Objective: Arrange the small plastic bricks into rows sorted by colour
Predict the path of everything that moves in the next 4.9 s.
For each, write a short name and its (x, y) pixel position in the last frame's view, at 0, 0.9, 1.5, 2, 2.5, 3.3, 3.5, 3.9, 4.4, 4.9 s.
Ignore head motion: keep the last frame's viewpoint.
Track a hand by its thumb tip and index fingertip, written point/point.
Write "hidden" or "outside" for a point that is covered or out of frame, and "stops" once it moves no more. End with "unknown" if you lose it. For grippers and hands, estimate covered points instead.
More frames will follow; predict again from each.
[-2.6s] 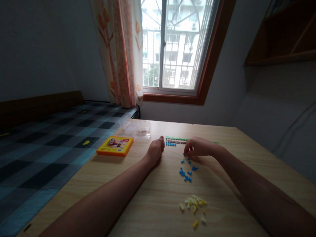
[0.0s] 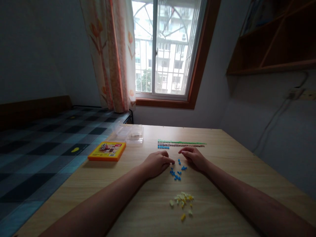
small blue brick: (172, 165) (169, 162) (168, 163) (169, 163) (172, 162) (171, 149) stops
left hand: (170, 165)/(175, 164) (168, 161)/(170, 163) (166, 162)/(167, 162) (167, 162)/(167, 163) (167, 161)/(167, 161) (164, 156)/(165, 156) stops
right hand: (181, 153)/(179, 154) (181, 156)/(178, 157) (179, 158)/(174, 158) (177, 162)/(170, 161) (177, 160)/(171, 160) (176, 146)/(172, 148) (176, 145)/(171, 147) (176, 146)/(172, 148) (176, 147)/(171, 147) (175, 146)/(171, 145)

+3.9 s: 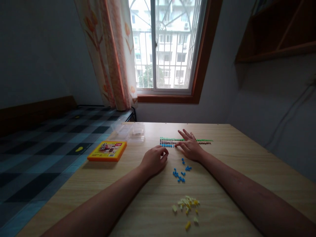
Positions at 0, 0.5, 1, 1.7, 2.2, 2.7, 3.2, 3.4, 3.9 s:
left hand: (165, 155)/(168, 156) (165, 155)/(167, 156) (165, 155)/(168, 156) (165, 156)/(167, 156) (171, 163)/(169, 164) (172, 164)/(167, 166) stops
right hand: (179, 144)/(175, 146) (179, 144)/(174, 145) (178, 144)/(173, 142) (179, 144)/(174, 144) (178, 150)/(189, 153) (183, 160)/(188, 158) (182, 162)/(188, 159) (183, 163)/(188, 159) (183, 165)/(189, 162)

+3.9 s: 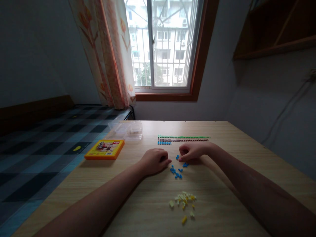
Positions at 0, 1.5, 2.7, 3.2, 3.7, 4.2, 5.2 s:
left hand: (170, 161)/(164, 163) (173, 168)/(165, 164) (172, 169)/(164, 165) (170, 164)/(164, 164) stops
right hand: (180, 162)/(186, 159) (185, 164)/(186, 159) (183, 162)/(186, 159) (184, 161)/(186, 158) (184, 157)/(179, 157) (179, 159)/(177, 156) (178, 154)/(178, 154)

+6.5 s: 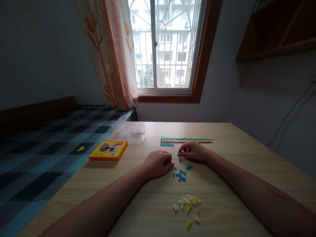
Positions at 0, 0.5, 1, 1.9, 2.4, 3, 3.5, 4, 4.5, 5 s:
small blue brick: (179, 155) (177, 148) (176, 145) stops
small blue brick: (180, 161) (180, 161) (180, 161) (180, 161) (180, 160) (177, 152) (179, 154) (177, 147) stops
right hand: (180, 155)/(179, 155) (179, 148)/(177, 148) (178, 147)/(175, 146) (178, 147)/(174, 145) (181, 158)/(178, 157) (179, 152)/(177, 151) (180, 153)/(179, 154) (179, 148)/(177, 147) (181, 148)/(178, 148) (181, 147)/(177, 145)

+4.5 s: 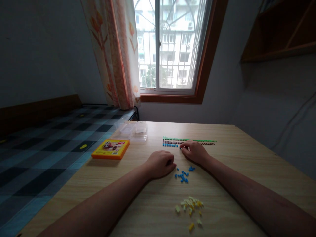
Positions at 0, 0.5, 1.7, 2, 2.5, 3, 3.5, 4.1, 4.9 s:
right hand: (183, 149)/(180, 149) (183, 148)/(179, 146) (182, 149)/(180, 149) (184, 159)/(189, 161) (187, 166)/(191, 164) (186, 163)/(190, 163) (185, 162)/(189, 163) (185, 162)/(189, 163) (190, 168)/(190, 165)

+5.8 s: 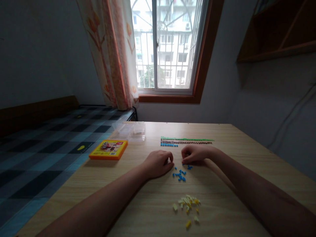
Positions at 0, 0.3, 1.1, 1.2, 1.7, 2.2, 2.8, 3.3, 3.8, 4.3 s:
small blue brick: (183, 165) (179, 156) (178, 155) (178, 155) (178, 156) (176, 155) stops
small blue brick: hidden hidden hidden (179, 175) (177, 169) (170, 156) hidden hidden hidden hidden
left hand: (172, 165)/(171, 163) (175, 168)/(175, 168) (178, 177)/(182, 178) (179, 177)/(181, 178) (179, 172)/(181, 173) (168, 155)/(169, 156) (179, 172)/(181, 173) (182, 176)/(184, 177) (182, 177)/(183, 177) (170, 157)/(171, 158)
right hand: (182, 164)/(187, 162) (178, 154)/(182, 155) (179, 155)/(179, 155) (179, 155)/(179, 155) (180, 156)/(179, 155) (177, 156)/(177, 154) (181, 157)/(182, 157) (182, 157)/(182, 156) (187, 174)/(186, 160) (186, 168)/(186, 158)

